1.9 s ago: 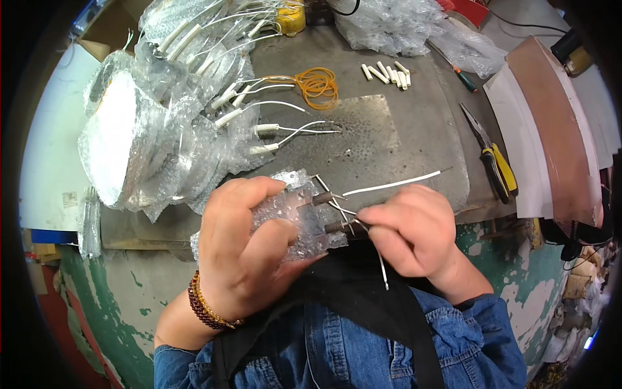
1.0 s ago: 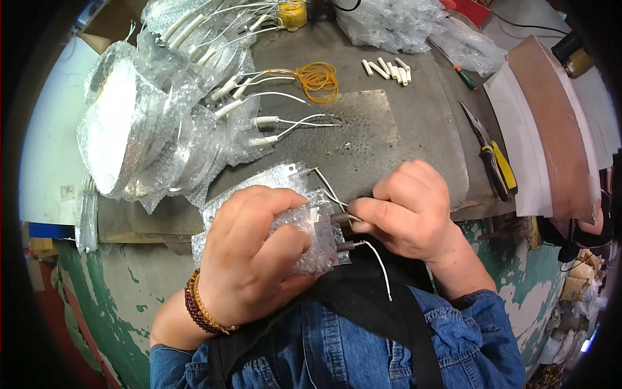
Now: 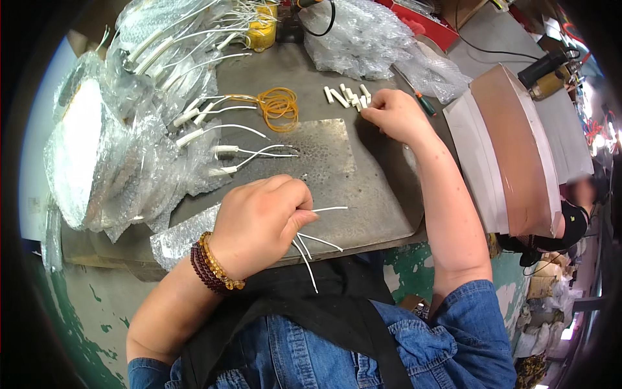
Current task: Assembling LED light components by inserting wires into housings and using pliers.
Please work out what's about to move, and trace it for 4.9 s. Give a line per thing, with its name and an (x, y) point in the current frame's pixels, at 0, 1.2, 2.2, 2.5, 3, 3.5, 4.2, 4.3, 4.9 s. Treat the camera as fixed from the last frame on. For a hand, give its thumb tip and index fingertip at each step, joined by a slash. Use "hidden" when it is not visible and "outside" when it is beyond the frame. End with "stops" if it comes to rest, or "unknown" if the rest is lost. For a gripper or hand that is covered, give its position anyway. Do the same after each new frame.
bubble-wrapped metal plate with two wires: (209, 229) (249, 239) (274, 261) (265, 249) (231, 229) (203, 227) (206, 232) (208, 232) (246, 228)
short white insulating sleeve: (360, 107) (305, 221) (309, 243) (306, 226) (268, 217) hidden hidden hidden (286, 209)
short white insulating sleeve: hidden hidden hidden hidden hidden (364, 87) (372, 216) (368, 221) (322, 224)
left hand: (306, 217)/(298, 210) (255, 265)/(245, 201) (268, 280)/(267, 231) (271, 280)/(265, 216) (254, 260)/(248, 197) (302, 236)/(286, 230) (305, 242)/(289, 233) (306, 243)/(291, 233) (252, 266)/(234, 191)
right hand: (363, 112)/(374, 114) (315, 225)/(310, 216) (313, 258)/(310, 246) (323, 238)/(315, 220) (313, 242)/(331, 234) (364, 73)/(376, 81) (355, 222)/(357, 210) (351, 227)/(354, 214) (325, 233)/(317, 221)

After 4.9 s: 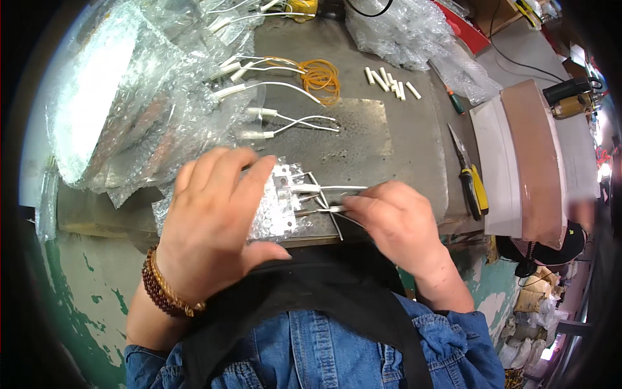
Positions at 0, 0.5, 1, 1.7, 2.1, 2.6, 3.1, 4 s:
bubble-wrapped metal plate with two wires: (260, 204) (268, 221) (273, 233) (157, 236) (239, 8) hidden hidden hidden
bubble-wrapped metal plate with two wires: (163, 212) (163, 212) (163, 212) (163, 212) (163, 212) (163, 212) (265, 208) (306, 261)
short white insulating sleeve: (305, 189) (315, 201) (320, 209) (158, 204) outside hidden hidden hidden
short white insulating sleeve: (338, 208) (333, 223) (337, 234) (171, 229) outside hidden hidden hidden
left hand: (278, 245)/(270, 160) (268, 257)/(263, 184) (275, 268)/(273, 198) (158, 276)/(121, 214) unknown
right hand: (357, 216)/(352, 203) (345, 231)/(350, 228) (354, 243)/(365, 239) (390, 191)/(399, 195) (384, 187)/(393, 189) (373, 196)/(380, 196) (313, 215)/(315, 203) (350, 252)/(365, 237)

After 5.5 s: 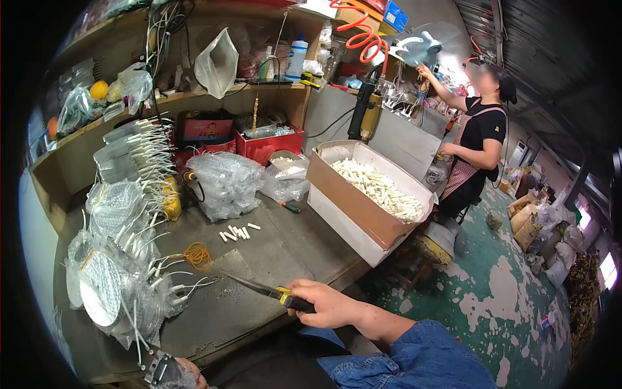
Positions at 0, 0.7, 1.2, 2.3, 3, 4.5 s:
bubble-wrapped metal plate with two wires: (167, 371) (173, 384) outside outside outside outside
yellow and black needle-nose pliers: (277, 294) (221, 352) (193, 374) outside outside (293, 261)
left hand: (155, 361)/(174, 350) outside/(147, 368) outside/(131, 388) unknown
right hand: (303, 316)/(290, 310) (258, 358)/(231, 351) (228, 373)/(198, 369) outside outside (257, 345)/(248, 330)

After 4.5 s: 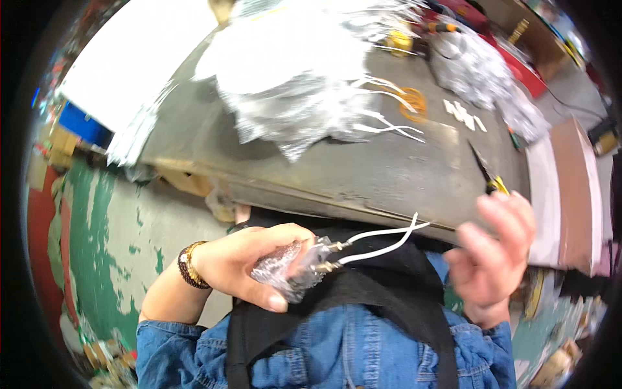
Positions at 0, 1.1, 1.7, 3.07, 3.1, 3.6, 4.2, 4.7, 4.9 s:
bubble-wrapped metal plate with two wires: (290, 267) (345, 184) (331, 185) (366, 193) (372, 192) (369, 189) (359, 183) (340, 172) (332, 174)
short white insulating sleeve: (480, 124) (480, 124) (471, 170) (425, 217) (420, 218) (403, 215) (404, 203) (413, 207) (411, 206)
short white insulating sleeve: hidden hidden hidden hidden hidden hidden hidden (474, 127) (470, 160)
left hand: (279, 321)/(313, 252) (412, 225)/(417, 210) (417, 213)/(409, 207) (380, 224)/(400, 172) (381, 226)/(402, 173) (383, 224)/(405, 180) (378, 218)/(398, 169) (425, 189)/(420, 183) (420, 190)/(417, 184)
right hand: (443, 252)/(459, 229) (444, 229)/(459, 227) (479, 174)/(480, 170) (433, 227)/(437, 219) (432, 229)/(434, 221) (407, 228)/(409, 219) (496, 165)/(496, 163) (475, 132)/(479, 133) (472, 168)/(473, 161)

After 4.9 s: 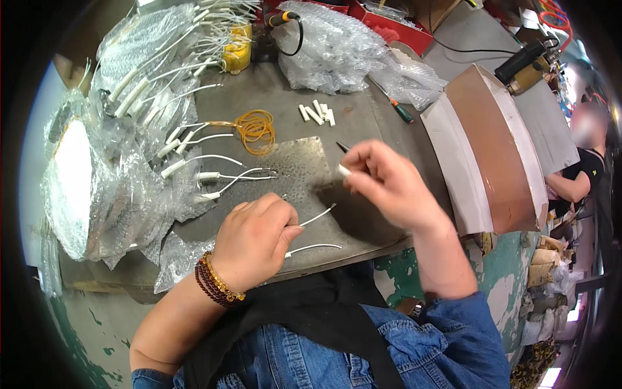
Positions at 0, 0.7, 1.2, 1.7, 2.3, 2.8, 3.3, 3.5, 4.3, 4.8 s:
bubble-wrapped metal plate with two wires: (194, 259) (195, 258) (195, 259) (232, 258) (241, 275) (236, 300) (240, 310) (132, 325) (109, 116) (109, 116)
short white insulating sleeve: (288, 255) hidden hidden (284, 255) (300, 274) (224, 231) (258, 284) (240, 256) (175, 102) (175, 102)
short white insulating sleeve: (344, 170) (342, 222) (359, 223) (300, 235) (291, 251) (251, 212) (263, 271) (245, 246) (167, 98) (167, 98)
left hand: (293, 230)/(286, 226) (302, 236)/(299, 230) (304, 236)/(286, 236) (277, 294)/(254, 223) (264, 302)/(257, 246) (199, 293)/(252, 227) (251, 376)/(255, 278) (156, 373)/(105, 294) unknown
right hand: (349, 179)/(347, 170) (344, 217)/(347, 213) (363, 223)/(366, 219) (323, 243)/(315, 238) (301, 259)/(295, 252) (246, 310)/(227, 280) (271, 317)/(259, 315) (319, 256)/(328, 251) (366, 93)/(371, 85) (305, 30)/(329, 6)

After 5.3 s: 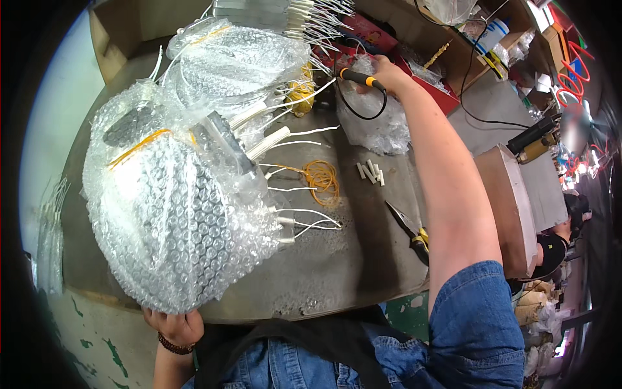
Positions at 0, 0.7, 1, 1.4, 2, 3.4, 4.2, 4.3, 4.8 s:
yellow and black needle-nose pliers: (415, 236) (415, 236) (415, 236) (415, 236) (440, 234) (464, 256) stops
stack of bubble-wrapped wired plates: (369, 102) (416, 189) (324, 292) (318, 295) (292, 279) (314, 284) (315, 287) (316, 288) (306, 293)
handful of white insulating sleeves: hidden hidden hidden hidden hidden (503, 190) (401, 200) (412, 209) (412, 209)
left hand: (188, 303)/(177, 286) (283, 330)/(286, 304) (363, 329)/(327, 248) (334, 340)/(311, 255) (251, 313)/(290, 251) (309, 311)/(334, 259) (326, 314)/(335, 301) (324, 310)/(329, 306) (305, 319)/(305, 306)
right hand: (357, 92)/(378, 57) (423, 212)/(420, 135) (351, 342)/(363, 223) (352, 346)/(353, 226) (432, 255)/(441, 236) (472, 182)/(466, 159) (391, 191)/(395, 183) (402, 183)/(404, 180) (367, 321)/(371, 310)

